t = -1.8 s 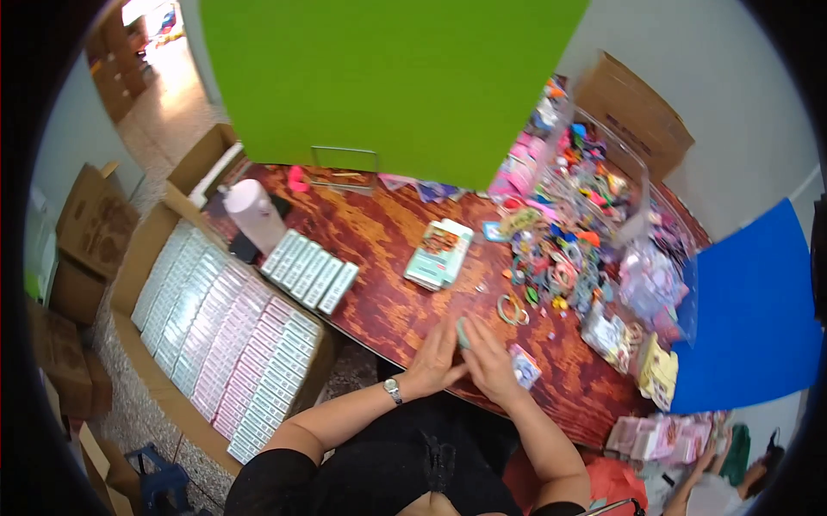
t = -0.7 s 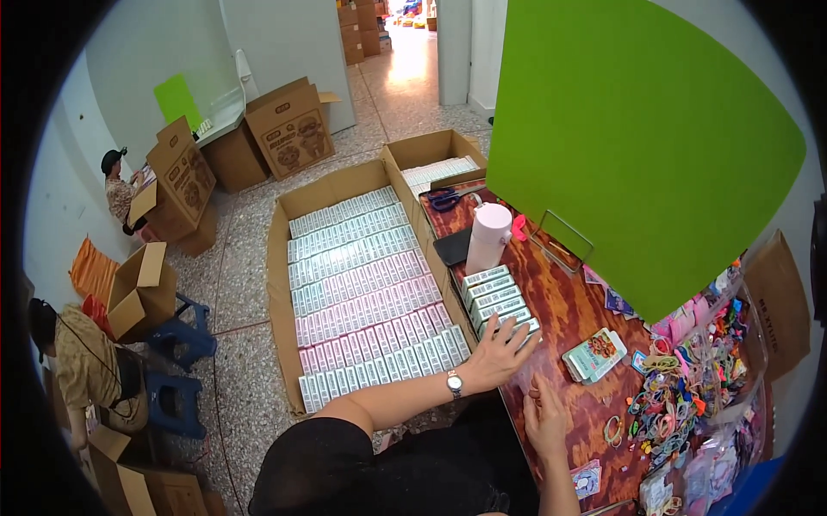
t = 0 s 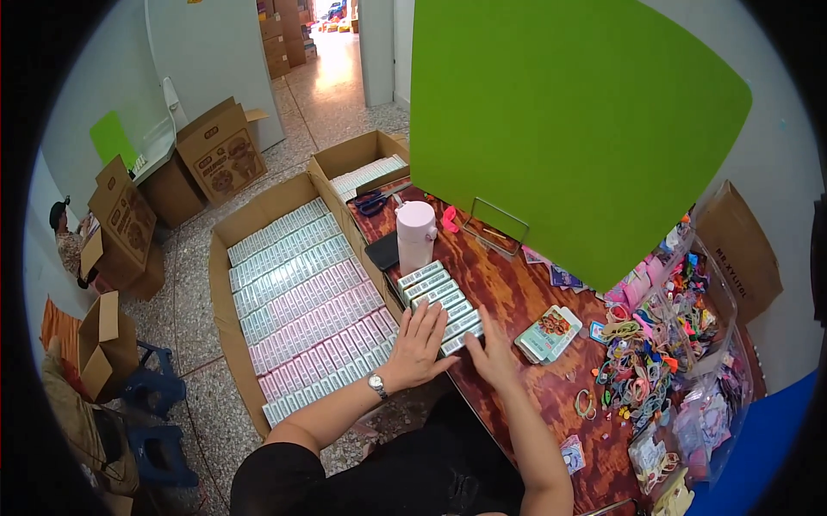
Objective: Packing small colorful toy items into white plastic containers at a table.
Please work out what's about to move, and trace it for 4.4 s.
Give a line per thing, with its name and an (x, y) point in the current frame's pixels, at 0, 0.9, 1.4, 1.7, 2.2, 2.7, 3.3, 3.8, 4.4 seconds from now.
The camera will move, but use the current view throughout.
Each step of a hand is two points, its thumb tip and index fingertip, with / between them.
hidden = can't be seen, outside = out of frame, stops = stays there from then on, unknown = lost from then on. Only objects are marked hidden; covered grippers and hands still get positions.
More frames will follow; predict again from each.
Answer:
mint green printed carton: (549, 333) (549, 333) (549, 333) (549, 333) (549, 333) (552, 324) (555, 328) (567, 366) (548, 408)
blue cartoon sticker card: (571, 453) (571, 453) (558, 460) (551, 456) (560, 455) (564, 455) (567, 456) (581, 454) (581, 454)
left hand: (455, 357)/(446, 312) (494, 401)/(514, 385) (583, 487)/(608, 485) (538, 467)/(559, 454) (541, 450)/(554, 431) (564, 350)/(548, 299) (557, 351)/(547, 300) (556, 391)/(561, 331) (533, 423)/(550, 391)
right hand: (469, 336)/(490, 306) (563, 407)/(562, 388) (573, 449)/(586, 436) (557, 456)/(573, 444) (568, 449)/(575, 444) (586, 448)/(587, 444) (583, 450)/(592, 440) (569, 409)/(586, 394) (553, 424)/(565, 407)

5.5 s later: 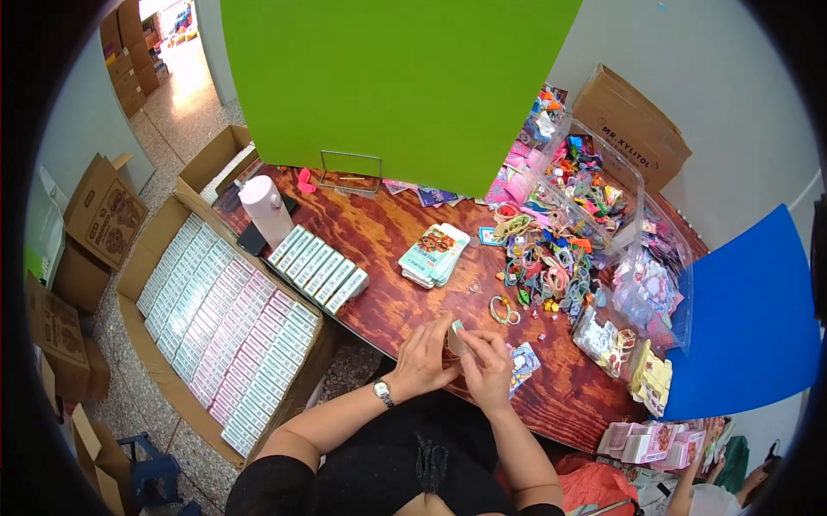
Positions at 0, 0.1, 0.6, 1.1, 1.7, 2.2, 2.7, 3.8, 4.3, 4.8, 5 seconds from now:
mint green printed carton: (454, 341) (453, 342) (453, 342) (453, 341) (450, 344) (452, 350) (453, 349) (451, 348) (452, 338) (458, 329) (477, 334)
blue cartoon sticker card: (523, 362) (523, 362) (523, 362) (523, 362) (523, 362) (523, 362) (523, 362) (523, 362) (507, 358) (527, 345) (548, 339)
left hand: (457, 359)/(452, 318) (458, 360)/(449, 314) (461, 358)/(449, 314) (459, 360)/(445, 313) (454, 356)/(449, 318) (453, 361)/(453, 322) (451, 365)/(448, 319) (465, 377)/(455, 318) (458, 368)/(451, 313) (464, 358)/(456, 315) (476, 361)/(469, 325)
right hand: (461, 348)/(462, 331) (460, 350)/(461, 333) (469, 342)/(466, 329) (470, 345)/(472, 327) (473, 358)/(471, 335) (473, 361)/(475, 338) (474, 364)/(479, 337) (480, 353)/(489, 327) (512, 358)/(519, 349) (538, 347)/(536, 339) (558, 353)/(561, 342)

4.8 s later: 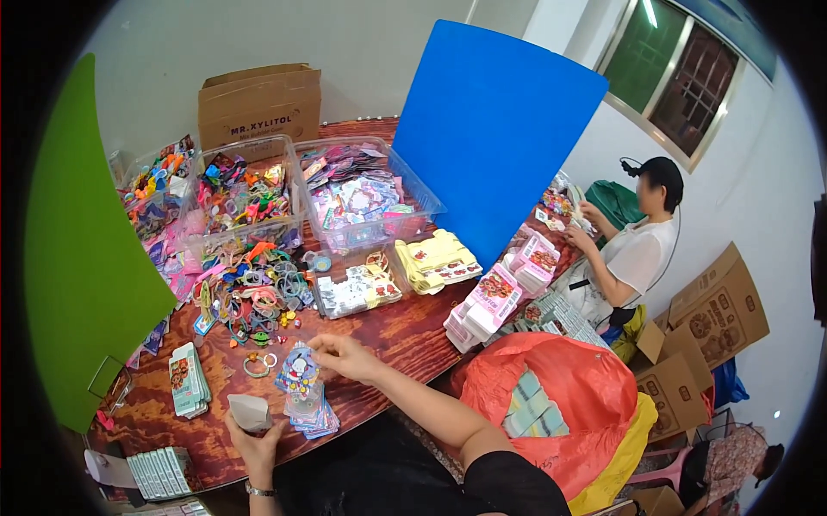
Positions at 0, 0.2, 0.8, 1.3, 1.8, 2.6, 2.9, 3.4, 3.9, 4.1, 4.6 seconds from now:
mint green printed carton: (249, 414) (264, 402) (265, 407) (268, 416) (267, 412) (252, 415) (235, 428) (222, 416) (209, 403) (224, 392) (243, 402)
blue cartoon sticker card: (297, 369) (295, 354) (256, 405) (258, 418) (255, 417) (252, 415) hidden hidden hidden hidden (242, 401)
left hand: (283, 423)/(242, 404) (290, 415)/(256, 400) (285, 412)/(242, 398) (282, 422)/(245, 407) (284, 423)/(246, 407) (273, 422)/(234, 410) (257, 429)/(218, 420) (259, 409)/(217, 386) (245, 409)/(217, 396) (247, 405)/(216, 396) (266, 408)/(227, 394)
right hand: (309, 359)/(304, 354) (318, 350)/(312, 341) (278, 394)/(267, 386) (280, 417)/(262, 409) (282, 417)/(263, 408) (305, 312)/(296, 287) (283, 330)/(270, 310) (292, 345)/(286, 324) (289, 350)/(280, 340) (307, 338)/(300, 322) (320, 335)/(308, 321)

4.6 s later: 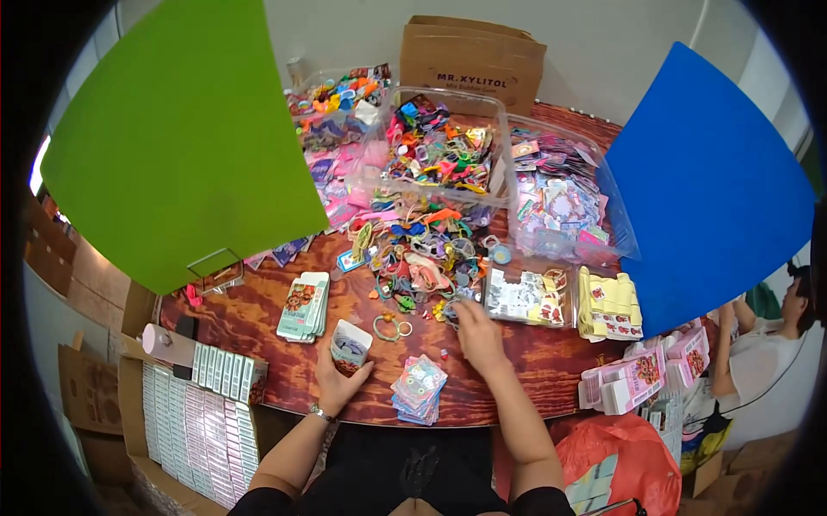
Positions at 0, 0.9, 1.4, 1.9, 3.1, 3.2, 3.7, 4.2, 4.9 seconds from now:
mint green printed carton: (349, 348) (364, 346) (374, 350) (360, 355) (365, 356) (366, 356) (367, 355) (365, 356) (376, 354)
blue cartoon sticker card: (349, 348) (365, 344) (373, 350) (360, 352) (365, 356) (366, 356) (367, 352) (365, 353) hidden
small gray plastic toy: (452, 310) (458, 309) (389, 328) hidden hidden hidden hidden hidden hidden
small white trinket packet: hidden hidden hidden hidden (521, 295) (521, 295) (516, 288) (521, 281) (372, 350)
left hand: (368, 364)/(337, 335) (381, 364)/(348, 334) (387, 366)/(354, 341) (382, 375)/(348, 340) (379, 372)/(346, 337) (379, 372)/(347, 336) (378, 371)/(348, 335) (379, 373)/(348, 337) (390, 369)/(358, 337)
right hand: (461, 323)/(457, 305) (460, 301)/(457, 294) (393, 331)/(383, 322) (410, 327)/(402, 304) (555, 284)/(557, 284) (553, 281)/(558, 280) (510, 290)/(520, 280) (514, 280)/(517, 277) (386, 364)/(370, 346)

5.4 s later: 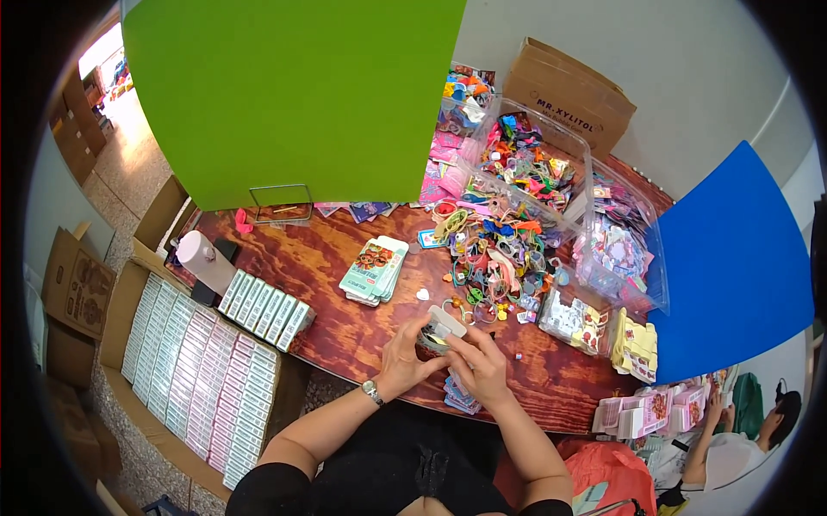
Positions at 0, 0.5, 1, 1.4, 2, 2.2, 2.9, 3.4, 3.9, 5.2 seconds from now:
left hand: (449, 359)/(427, 314) (444, 364)/(430, 331) (441, 362)/(420, 313) (445, 363)/(417, 312) (447, 359)/(410, 309) (448, 360)/(413, 310) (446, 360)/(416, 312) (444, 362)/(414, 314) (444, 361)/(412, 315) (444, 364)/(432, 323)

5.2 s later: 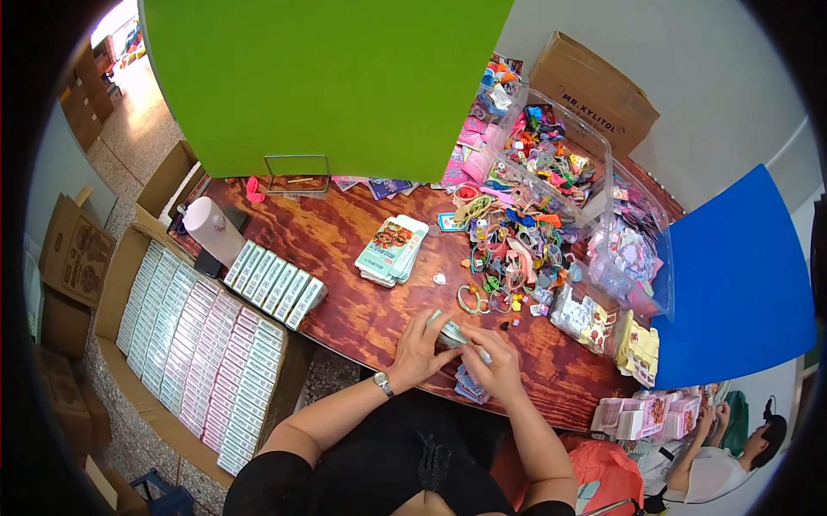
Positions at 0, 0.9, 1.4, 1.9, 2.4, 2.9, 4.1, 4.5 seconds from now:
mint green printed carton: (451, 334) (453, 330) (454, 331) (455, 331) (454, 333) (451, 333) (367, 317) (318, 302)
left hand: (455, 351)/(448, 309) (460, 346)/(452, 300) (458, 348)/(449, 302) (451, 347)/(449, 305) (456, 346)/(449, 305) (453, 345)/(444, 304) (370, 336)/(361, 308) (318, 318)/(321, 293)
right hand: (469, 346)/(465, 328) (473, 344)/(466, 331) (471, 347)/(466, 334) (470, 344)/(467, 331) (467, 346)/(465, 329) (465, 344)/(464, 332) (438, 337)/(439, 313) (402, 310)/(402, 278)

